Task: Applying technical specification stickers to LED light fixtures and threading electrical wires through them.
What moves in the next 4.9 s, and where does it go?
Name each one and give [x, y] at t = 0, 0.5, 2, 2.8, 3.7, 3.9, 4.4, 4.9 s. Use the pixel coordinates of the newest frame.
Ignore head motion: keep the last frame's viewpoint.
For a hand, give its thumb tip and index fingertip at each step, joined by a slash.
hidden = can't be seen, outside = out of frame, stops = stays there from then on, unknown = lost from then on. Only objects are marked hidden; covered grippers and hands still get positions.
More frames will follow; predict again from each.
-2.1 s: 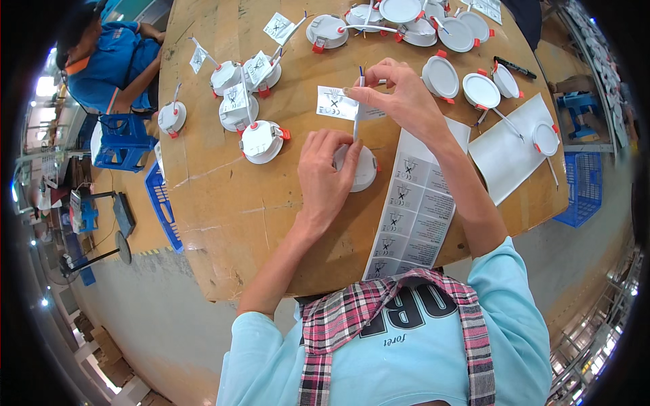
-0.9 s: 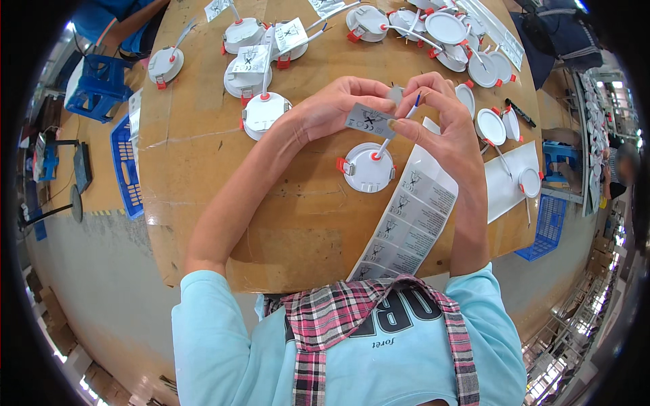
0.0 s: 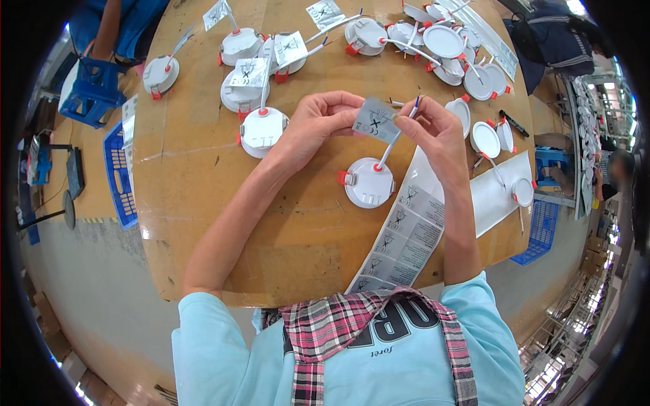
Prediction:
white round LED downlight with red clips and cable: [369, 183] [368, 178] [371, 177] [369, 180] [376, 179] [371, 182] [374, 175] [347, 153]
silver specification sticker: [377, 121] [377, 119] [371, 120] [373, 120] [377, 119] [374, 117] [378, 107] [357, 85]
right hand: [397, 120]/[399, 118] [399, 119]/[399, 115] [394, 115]/[395, 113] [394, 116]/[398, 101] [401, 110]/[392, 107] [394, 114]/[387, 116] [396, 108]/[390, 117] [408, 98]/[399, 92]

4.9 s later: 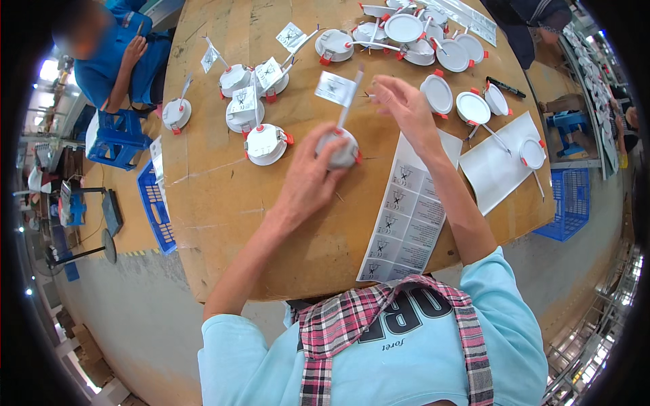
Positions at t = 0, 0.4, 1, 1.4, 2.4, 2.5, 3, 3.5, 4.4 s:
white round LED downlight with red clips and cable: [338, 149] [286, 107] stops
silver specification sticker: [335, 88] [288, 54] stops
white round LED downlight with red clips and cable: [437, 94] [434, 91] [362, 137] [326, 147] [320, 146] stops
silver specification sticker: [417, 181] [417, 181] [417, 181] [415, 177] [392, 173] [387, 173] [388, 181] stops
long backing sheet of silver stickers: [412, 206] [412, 206] [412, 206] [407, 199] [394, 195] [393, 195] [394, 198] [400, 195] [398, 192]
left hand: [340, 171]/[347, 139] [370, 174]/[380, 147] [374, 156]/[359, 113] [352, 163]/[345, 129] [368, 161]/[372, 141] [365, 157]/[369, 134] [363, 162]/[348, 129] [370, 160]/[355, 128] [369, 158]/[357, 130]
right hand: [377, 87]/[372, 84] [426, 93]/[437, 70] [383, 123]/[373, 126] [429, 118]/[426, 109] [391, 159]/[392, 151] [386, 165]/[387, 156] [384, 170]/[392, 162] [388, 172]/[398, 165] [391, 172]/[400, 161]

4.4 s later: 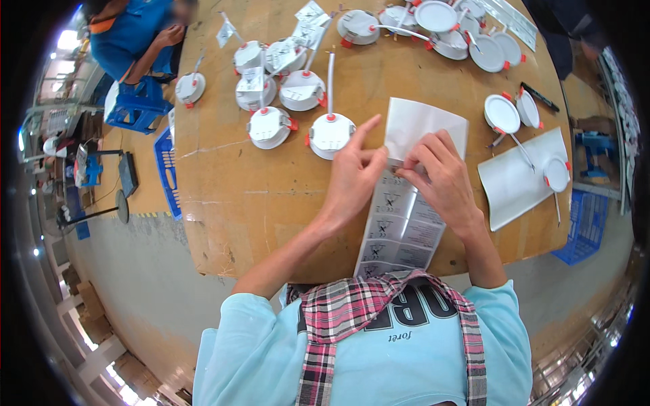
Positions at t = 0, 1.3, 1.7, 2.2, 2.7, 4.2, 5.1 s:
white round LED downlight with red clips and cable: [331, 136] [331, 136] [331, 136] [331, 136] [331, 136] [361, 187] [361, 187]
silver specification sticker: [406, 177] [493, 198] [526, 173] [427, 183] [391, 138] [367, 131] [366, 130]
left hand: [384, 154]/[376, 122] [381, 151]/[378, 119] [410, 183]/[402, 144] [411, 186]/[403, 177] [360, 157]/[352, 140] [348, 124]/[349, 122] [347, 124]/[348, 125]
right hand: [406, 172]/[416, 163] [510, 193]/[521, 189] [533, 142]/[530, 144] [410, 164]/[412, 145] [410, 141]/[410, 134] [382, 125]/[380, 111] [382, 124]/[376, 118]

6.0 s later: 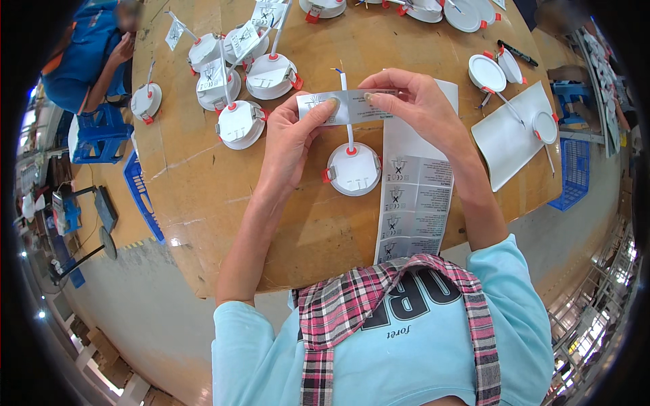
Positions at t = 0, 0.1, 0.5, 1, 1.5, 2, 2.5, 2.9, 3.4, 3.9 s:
white round LED downlight with red clips and cable: [353, 168] [355, 168] [355, 167] [356, 172] [359, 159] [357, 167] [358, 167] [358, 158] [359, 154] [359, 149]
silver specification sticker: [347, 107] [347, 106] [346, 107] [352, 110] [347, 104] [340, 124] [341, 130] [344, 115] [348, 100] [352, 92]
left hand: [328, 102]/[329, 101] [327, 101]/[328, 100] [330, 101]/[332, 99] [340, 104]/[341, 102] [335, 145]/[319, 119] [353, 103]/[372, 85] [361, 105]/[385, 81] [345, 92]/[353, 92] [331, 98]/[336, 92] [334, 95]/[342, 88]
right hand: [372, 97]/[363, 89] [372, 102]/[364, 92] [355, 95]/[354, 89] [360, 100]/[355, 99] [368, 100]/[364, 95] [361, 124]/[366, 116] [369, 125]/[376, 121] [369, 122]/[368, 104] [368, 103]/[368, 90] [375, 95]/[372, 81]

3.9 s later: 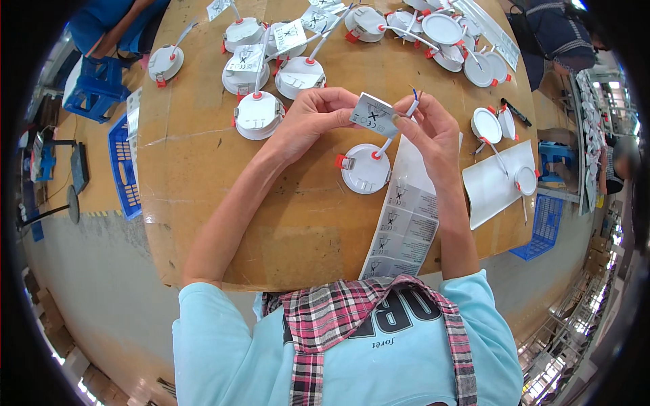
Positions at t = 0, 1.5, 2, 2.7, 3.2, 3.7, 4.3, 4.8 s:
left hand: [357, 114]/[364, 110] [358, 106]/[366, 97] [357, 105]/[366, 100] [363, 107]/[362, 105] [363, 110]/[363, 109] [372, 120]/[370, 119] [369, 114]/[370, 114] [363, 108]/[367, 114]
right hand: [395, 123]/[395, 111] [385, 99]/[387, 82] [377, 99]/[379, 89] [373, 121]/[384, 118] [387, 128]/[392, 124] [386, 119]/[397, 118] [385, 117]/[385, 117] [394, 133]/[398, 136]

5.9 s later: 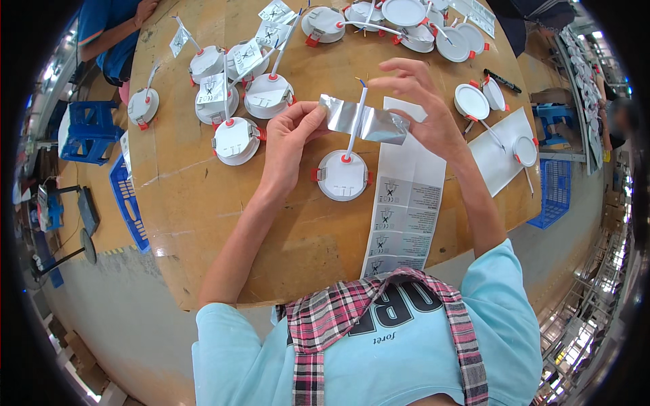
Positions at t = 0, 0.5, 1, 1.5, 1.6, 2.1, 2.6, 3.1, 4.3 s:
silver specification sticker: [363, 121] [338, 113] stops
left hand: [320, 110]/[328, 109] [317, 107]/[330, 106] [318, 105]/[326, 101] [317, 106]/[327, 99] [317, 106]/[327, 99] [316, 106]/[325, 99] [315, 108]/[325, 100] [315, 107]/[326, 99] [304, 104]/[328, 95]
right hand: [392, 107]/[379, 79] [363, 121]/[353, 109] [343, 106]/[338, 96] [337, 104]/[338, 95] [337, 104]/[337, 94] [339, 105]/[337, 81] [332, 105]/[331, 81] [331, 104]/[331, 83] [331, 106]/[330, 90]

